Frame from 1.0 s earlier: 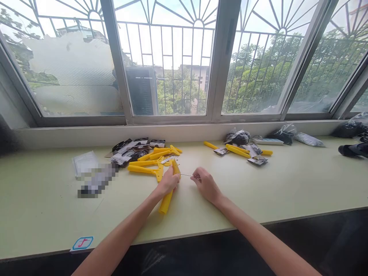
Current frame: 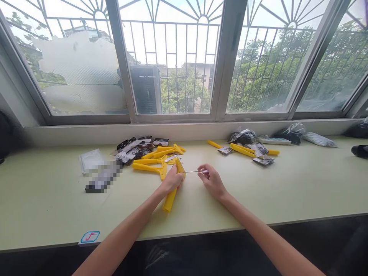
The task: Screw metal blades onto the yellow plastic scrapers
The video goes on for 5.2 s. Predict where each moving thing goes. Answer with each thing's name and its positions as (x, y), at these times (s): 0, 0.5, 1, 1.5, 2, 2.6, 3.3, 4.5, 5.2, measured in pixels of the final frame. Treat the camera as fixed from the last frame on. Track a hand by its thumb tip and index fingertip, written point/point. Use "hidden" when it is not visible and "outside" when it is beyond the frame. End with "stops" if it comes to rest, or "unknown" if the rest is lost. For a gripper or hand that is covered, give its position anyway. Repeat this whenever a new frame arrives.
left hand: (184, 176)/(182, 172) (182, 173)/(182, 173) (181, 170)/(182, 173) (181, 168)/(182, 173) (182, 168)/(182, 172) (182, 168)/(182, 173) (183, 166)/(182, 172) stops
right hand: (197, 171)/(199, 173) (198, 169)/(200, 174) (198, 170)/(203, 179) (198, 172)/(202, 178) (197, 172)/(201, 176) (197, 171)/(202, 181) (196, 172)/(201, 178) stops

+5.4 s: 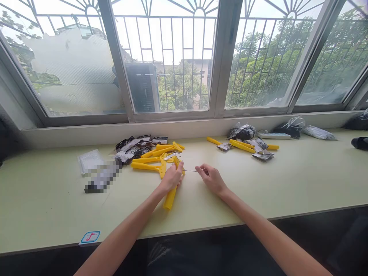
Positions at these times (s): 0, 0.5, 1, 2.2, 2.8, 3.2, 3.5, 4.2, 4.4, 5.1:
small metal screwdriver: (196, 170) (196, 170) (195, 170) (196, 172) (186, 166) (194, 161) (192, 166) (194, 166) stops
yellow plastic scraper: (173, 184) (174, 184) (173, 184) (173, 170) (163, 177) (169, 184) (172, 185) stops
left hand: (184, 161)/(182, 170) (184, 161)/(182, 169) (182, 162)/(182, 169) (181, 170)/(174, 163) (169, 158)/(168, 161) (178, 168)/(177, 166) (181, 169)/(176, 160) (183, 170)/(181, 161) (184, 171)/(179, 160) (182, 161)/(182, 164)
right hand: (196, 169)/(199, 174) (196, 170)/(198, 174) (196, 169)/(199, 174) (196, 172)/(198, 177) (187, 166)/(187, 168) (195, 159)/(195, 166) (193, 165)/(192, 169) (197, 161)/(197, 174) (196, 163)/(199, 171) (194, 164)/(197, 167)

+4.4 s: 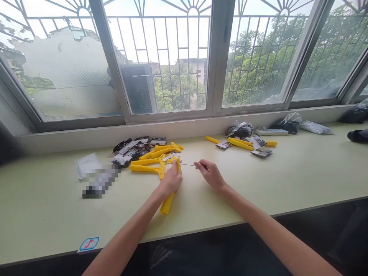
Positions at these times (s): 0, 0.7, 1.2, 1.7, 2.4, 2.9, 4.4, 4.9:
left hand: (183, 171)/(178, 160) (180, 161)/(181, 164) (180, 165)/(181, 160) stops
right hand: (195, 163)/(198, 171) (193, 164)/(196, 167) (200, 156)/(198, 162) (198, 159)/(201, 171) (197, 161)/(200, 165) (199, 160)/(200, 167) (197, 162)/(200, 166) (197, 161)/(198, 162)

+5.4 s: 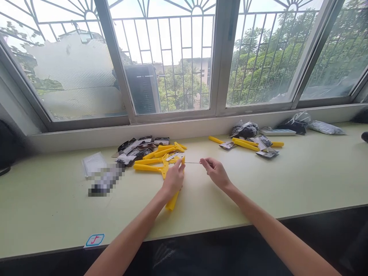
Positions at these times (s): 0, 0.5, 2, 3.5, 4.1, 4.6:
small metal screwdriver: (199, 163) (199, 162) (200, 164) (274, 143) (267, 137) (253, 156)
yellow plastic scraper: (175, 186) (176, 185) (172, 178) (151, 179) stops
yellow plastic scraper: hidden hidden hidden hidden (263, 144) (232, 160)
black and white packaging card: hidden hidden hidden (264, 143) (257, 139) (223, 153)
small yellow clamp plate: hidden hidden (180, 161) (187, 171) (191, 172) (187, 174)
left hand: (184, 165)/(185, 160) (184, 165)/(186, 161) (182, 162)/(180, 156) (191, 171)/(192, 167) (195, 171)/(198, 170) (227, 165)/(225, 160)
right hand: (201, 160)/(200, 165) (202, 160)/(200, 164) (201, 162)/(204, 169) (271, 149)/(273, 151) (262, 141)/(270, 143) (243, 160)/(243, 164)

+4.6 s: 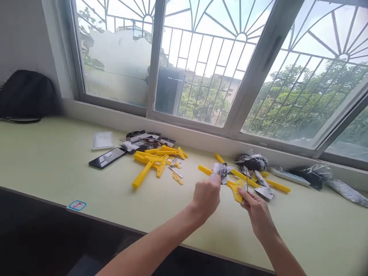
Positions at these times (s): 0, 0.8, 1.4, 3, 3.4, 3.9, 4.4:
small metal screwdriver: (247, 186) (216, 176) (200, 174) (199, 179) stops
yellow plastic scraper: (225, 182) (204, 183) (174, 184) stops
black and white packaging card: (220, 172) (146, 131) stops
left hand: (219, 185)/(218, 179) (195, 174)/(191, 174) (187, 178)/(188, 169) (187, 177)/(184, 174) stops
right hand: (236, 186)/(235, 191) (212, 182)/(209, 188) (203, 174)/(201, 182) (200, 178)/(197, 184) (199, 180)/(197, 187) (201, 178)/(206, 190) (198, 180)/(200, 187)

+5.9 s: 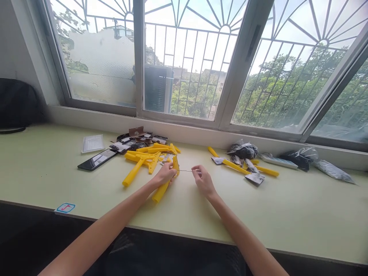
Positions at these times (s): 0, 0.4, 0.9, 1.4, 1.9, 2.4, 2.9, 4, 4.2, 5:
right hand: (193, 168)/(193, 172) (191, 169)/(194, 174) (191, 169)/(193, 176) (190, 171)/(194, 182) (192, 170)/(194, 179) (191, 169)/(191, 173) (194, 169)/(193, 170) (191, 170)/(195, 180) (190, 170)/(193, 175) (189, 171)/(191, 174)

